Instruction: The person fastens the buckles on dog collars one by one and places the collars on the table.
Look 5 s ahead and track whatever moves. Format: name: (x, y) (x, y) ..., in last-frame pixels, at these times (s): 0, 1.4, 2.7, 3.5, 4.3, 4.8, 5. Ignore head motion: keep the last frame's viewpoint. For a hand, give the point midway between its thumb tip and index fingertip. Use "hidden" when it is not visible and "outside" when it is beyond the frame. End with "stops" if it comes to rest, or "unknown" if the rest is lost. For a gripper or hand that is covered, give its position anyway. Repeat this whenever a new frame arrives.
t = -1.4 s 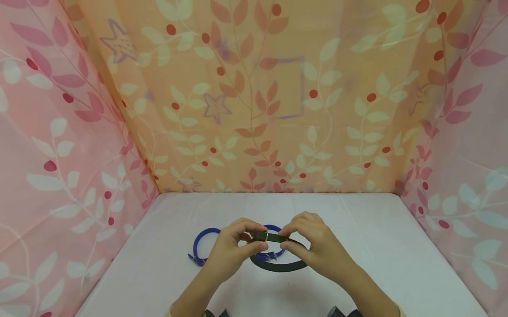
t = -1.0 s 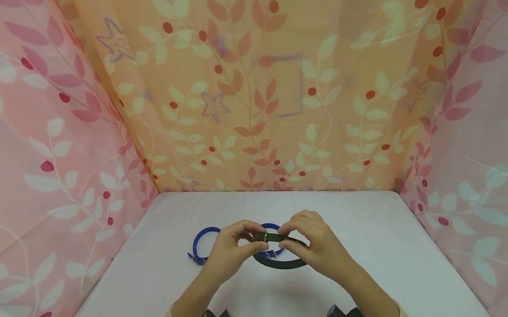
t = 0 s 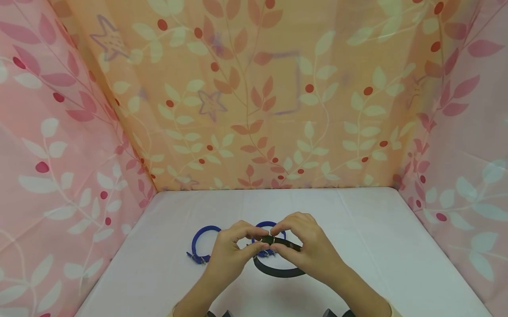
dark green dog collar: (279, 256) (280, 253) (270, 250) stops
left hand: (267, 242) (260, 231) (265, 233) stops
right hand: (270, 243) (274, 241) (276, 229) (279, 233) (280, 237) (276, 235) (273, 237)

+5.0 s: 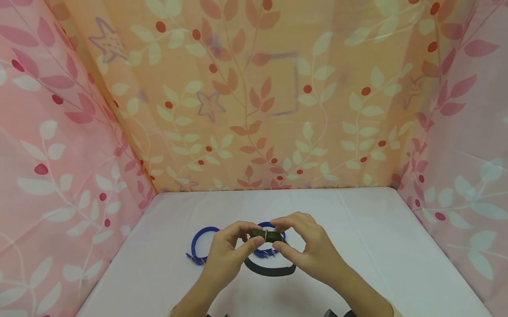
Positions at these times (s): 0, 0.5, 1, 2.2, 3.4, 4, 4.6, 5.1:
dark green dog collar: (270, 253) (272, 249) (273, 245) (276, 244) (273, 247) (275, 251) stops
left hand: (262, 236) (257, 233) (249, 227) (265, 236) (270, 239) (272, 240) (263, 229) (269, 237)
right hand: (272, 237) (273, 233) (274, 231) (279, 228) stops

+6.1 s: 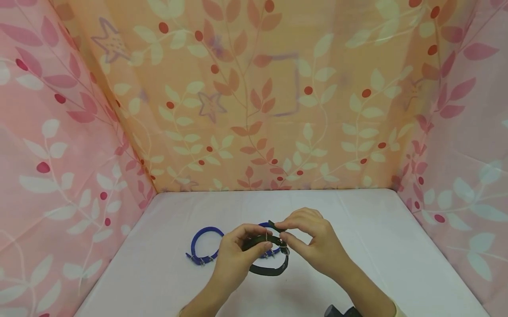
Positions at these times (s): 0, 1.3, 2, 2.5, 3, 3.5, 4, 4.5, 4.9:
dark green dog collar: (267, 253) (262, 252) (265, 252) (261, 242) (262, 237) (266, 233) (269, 232) (268, 226) (270, 227)
left hand: (268, 239) (268, 241) (268, 241) (250, 229) (247, 229) (246, 229) (246, 227) (248, 224) (249, 221)
right hand: (278, 233) (276, 247) (273, 243) (276, 243) (278, 241) (283, 234) (288, 229) (290, 229) (291, 233)

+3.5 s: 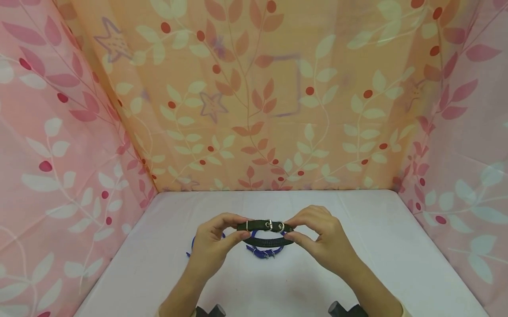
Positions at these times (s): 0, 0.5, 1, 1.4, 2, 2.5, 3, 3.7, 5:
dark green dog collar: (267, 233) (269, 232) (269, 226) (270, 227) (272, 235) (273, 229) (274, 223) (289, 216) (316, 231)
left hand: (247, 229) (247, 227) (249, 224) (250, 221) (251, 226) (252, 225) (252, 224) (269, 218) (299, 232)
right hand: (284, 234) (288, 229) (291, 229) (292, 233) (291, 237) (293, 226) (294, 220) (309, 214) (332, 231)

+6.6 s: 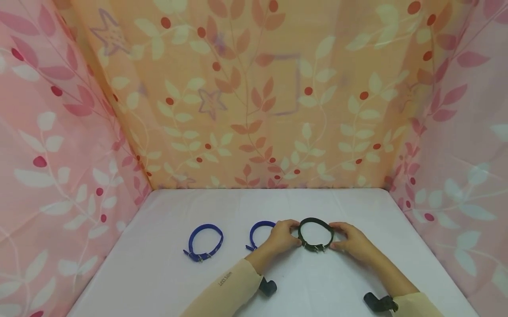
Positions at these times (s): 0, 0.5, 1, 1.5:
left hand: (301, 234) (301, 236) (298, 234) (286, 239)

